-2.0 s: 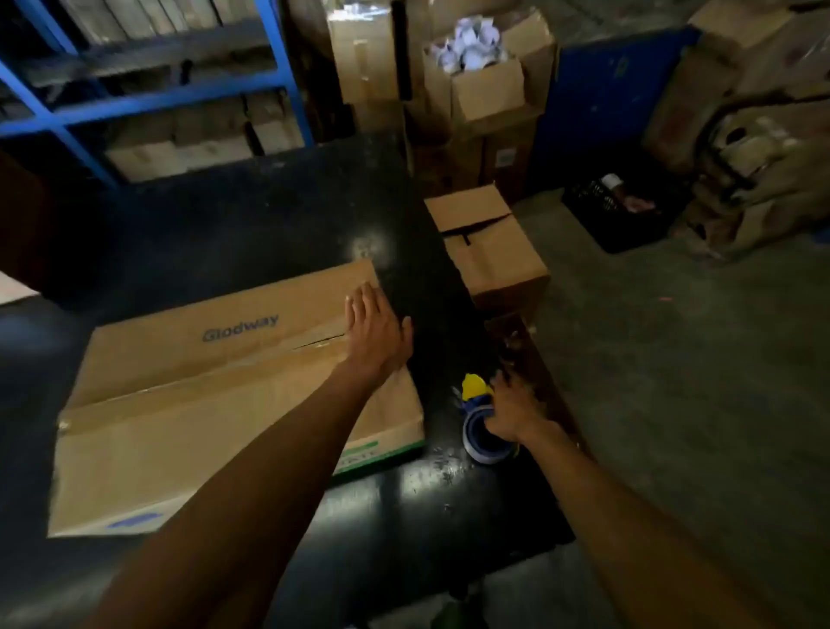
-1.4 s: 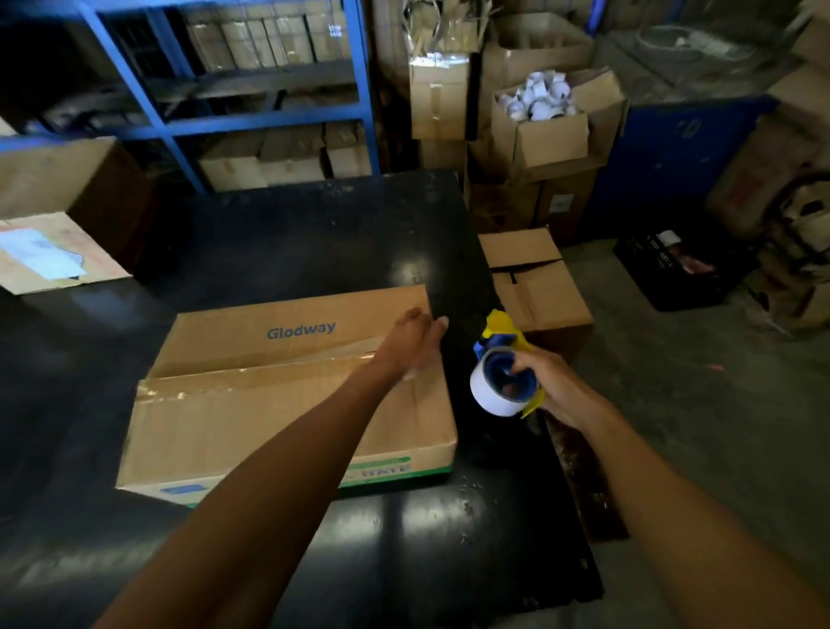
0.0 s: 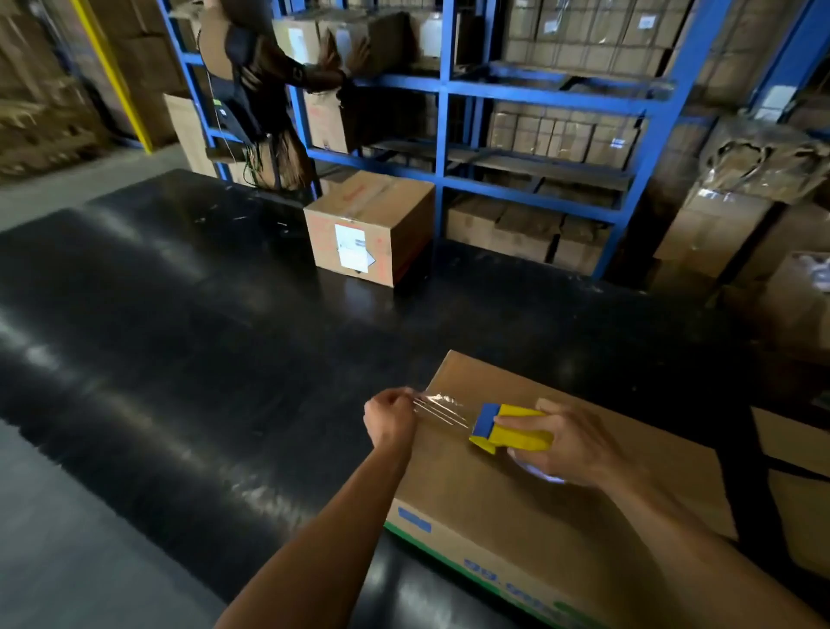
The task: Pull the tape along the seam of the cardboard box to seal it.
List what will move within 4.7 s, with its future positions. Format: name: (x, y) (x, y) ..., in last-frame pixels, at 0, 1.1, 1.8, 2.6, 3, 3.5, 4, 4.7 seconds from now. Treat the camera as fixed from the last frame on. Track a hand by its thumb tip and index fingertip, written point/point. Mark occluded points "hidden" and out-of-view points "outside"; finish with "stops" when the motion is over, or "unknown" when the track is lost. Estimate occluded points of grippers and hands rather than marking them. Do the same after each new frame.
yellow and blue tape dispenser: (519, 437) (509, 433) (553, 447) (562, 456) (645, 489) (647, 493) (655, 496) (722, 527)
left hand: (406, 396)/(417, 392) (441, 418)/(431, 385) (451, 428)/(440, 392) (503, 460)/(504, 421) (541, 484)/(529, 429) (590, 522)/(572, 469) (612, 525)/(578, 458) (676, 560)/(617, 483)
right hand: (512, 454)/(499, 416) (503, 448)/(491, 411) (543, 456)/(531, 427) (556, 468)/(537, 437) (636, 498)/(613, 464) (636, 502)/(615, 462) (650, 505)/(621, 464) (713, 533)/(675, 490)

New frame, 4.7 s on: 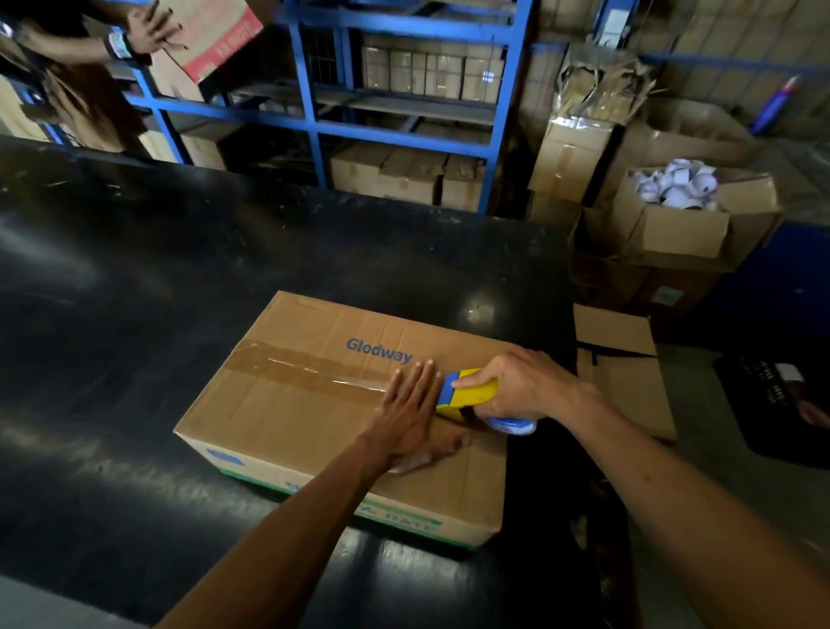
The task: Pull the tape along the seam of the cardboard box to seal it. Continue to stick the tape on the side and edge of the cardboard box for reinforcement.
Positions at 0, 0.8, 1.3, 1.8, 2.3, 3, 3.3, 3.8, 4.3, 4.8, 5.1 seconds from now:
yellow and blue tape dispenser: (482, 399) (555, 422) (572, 428) (560, 418) (594, 405) (500, 400) (534, 400) (546, 417) (552, 437) (539, 415) (538, 417)
left hand: (462, 438)/(430, 386) (493, 454)/(471, 379) (513, 469)/(504, 399) (516, 470)/(505, 399) (499, 409)/(499, 389) (476, 335)/(484, 348) (513, 339)/(515, 344) (531, 347)/(539, 353) (554, 335)/(553, 337) (527, 341)/(521, 346) (537, 349)/(565, 309)
right hand: (473, 406)/(451, 378) (552, 432)/(527, 401) (569, 436)/(542, 404) (560, 433)/(525, 405) (590, 389)/(574, 364) (498, 397)/(508, 354) (525, 406)/(555, 358) (532, 422)/(570, 380) (545, 415)/(574, 395) (536, 399)/(547, 377) (534, 398)/(533, 393)

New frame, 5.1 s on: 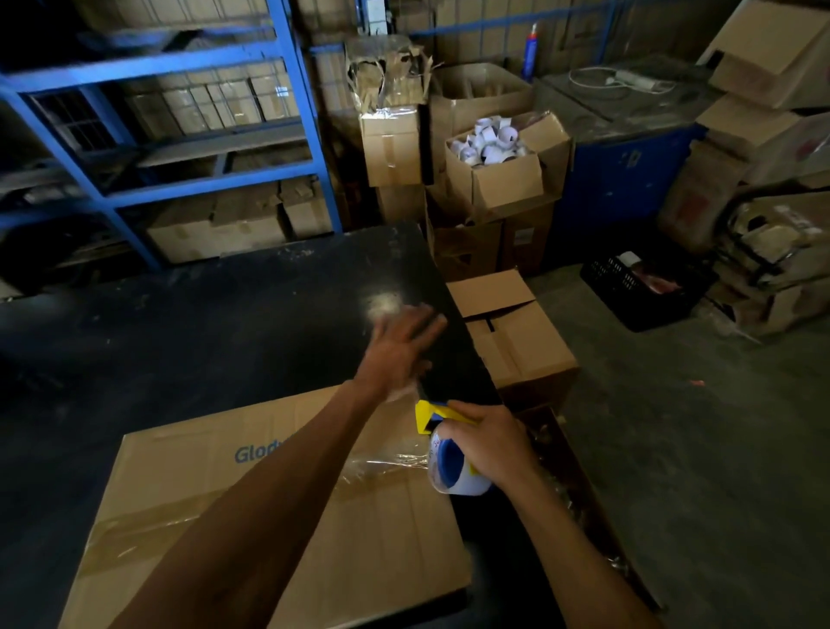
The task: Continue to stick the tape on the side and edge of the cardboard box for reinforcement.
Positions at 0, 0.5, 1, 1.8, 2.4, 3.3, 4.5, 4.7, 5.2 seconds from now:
brown Glodway cardboard box: (270, 516) (270, 516) (270, 516) (270, 516) (270, 516) (270, 516) (262, 485) (254, 476) (250, 495)
yellow and blue tape dispenser: (453, 447) (471, 499) (468, 521) (480, 593) outside outside (321, 535) (301, 534) (324, 531)
left hand: (429, 367)/(436, 317) (427, 382)/(424, 390) (435, 435)/(433, 445) (450, 485)/(443, 501) (455, 493)/(435, 522) (460, 599)/(471, 550) (244, 600)/(262, 527) (287, 559)/(289, 496) outside/(267, 562)
right hand: (441, 431)/(440, 424) (451, 482)/(455, 446) (452, 502)/(456, 466) (463, 574)/(468, 532) outside/(480, 626) outside (297, 517)/(306, 504) (288, 508)/(280, 510) (298, 514)/(311, 478)

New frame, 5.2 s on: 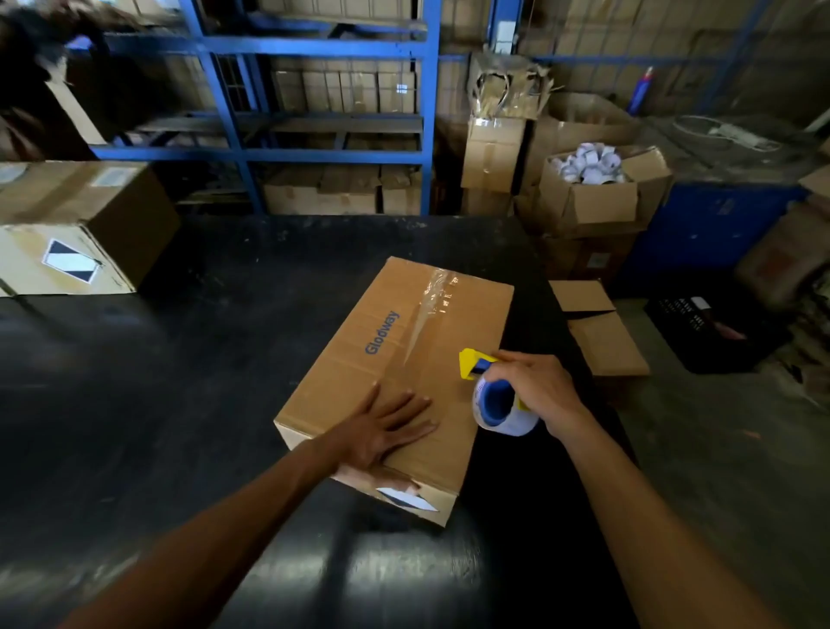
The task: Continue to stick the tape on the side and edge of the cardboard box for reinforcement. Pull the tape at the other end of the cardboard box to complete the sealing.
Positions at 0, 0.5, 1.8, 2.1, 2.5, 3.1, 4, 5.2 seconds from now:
brown Glodway cardboard box: (405, 379) (442, 362) (449, 364) stops
yellow and blue tape dispenser: (498, 393) (525, 401) (508, 468) (498, 465) (483, 464) (476, 454) (543, 459) (617, 446)
left hand: (411, 486)/(434, 416) (478, 439)/(476, 385) (381, 435)/(378, 427) (373, 432)/(368, 427) (377, 438)/(368, 430) (379, 455)/(396, 426) (402, 456)/(403, 418) (498, 451)/(503, 405)
right hand: (487, 373)/(487, 357) (514, 379)/(513, 356) (519, 479)/(482, 437) (500, 467)/(462, 433) (488, 471)/(454, 430) (485, 464)/(454, 425) (545, 472)/(509, 433) (618, 477)/(577, 434)

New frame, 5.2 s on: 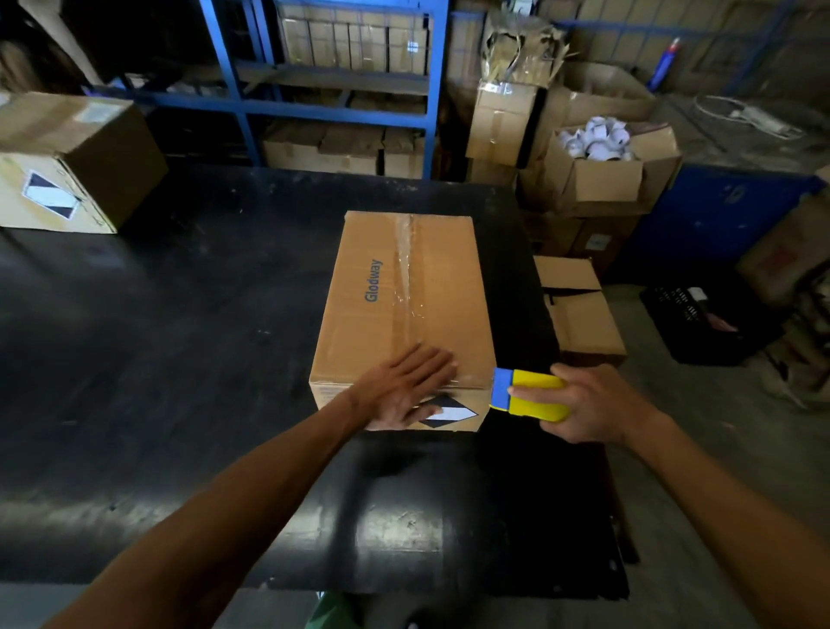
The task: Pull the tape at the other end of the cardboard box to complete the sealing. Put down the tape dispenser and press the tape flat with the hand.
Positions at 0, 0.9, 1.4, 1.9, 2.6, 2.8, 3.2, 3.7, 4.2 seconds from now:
brown Glodway cardboard box: (405, 318) (405, 318) (405, 318) (407, 317) (392, 318) (397, 317) (397, 317) (389, 323) (376, 338)
yellow and blue tape dispenser: (533, 394) (557, 392) (531, 384) (577, 359) (555, 408) (556, 425) stops
left hand: (440, 403)/(451, 360) (462, 397)/(478, 364) (467, 401)/(482, 369) (511, 382)/(471, 324) (473, 390)/(439, 333) (472, 389)/(440, 333) (478, 389)/(430, 337) (410, 421)/(374, 355) (319, 404)/(296, 346)
right hand: (548, 434)/(516, 391) (573, 453)/(539, 404) (538, 441)/(518, 403) (553, 388)/(553, 351) (552, 397)/(553, 385) (554, 421)/(553, 412) (530, 381)/(551, 366) (419, 357)/(430, 347) (437, 365)/(451, 322)

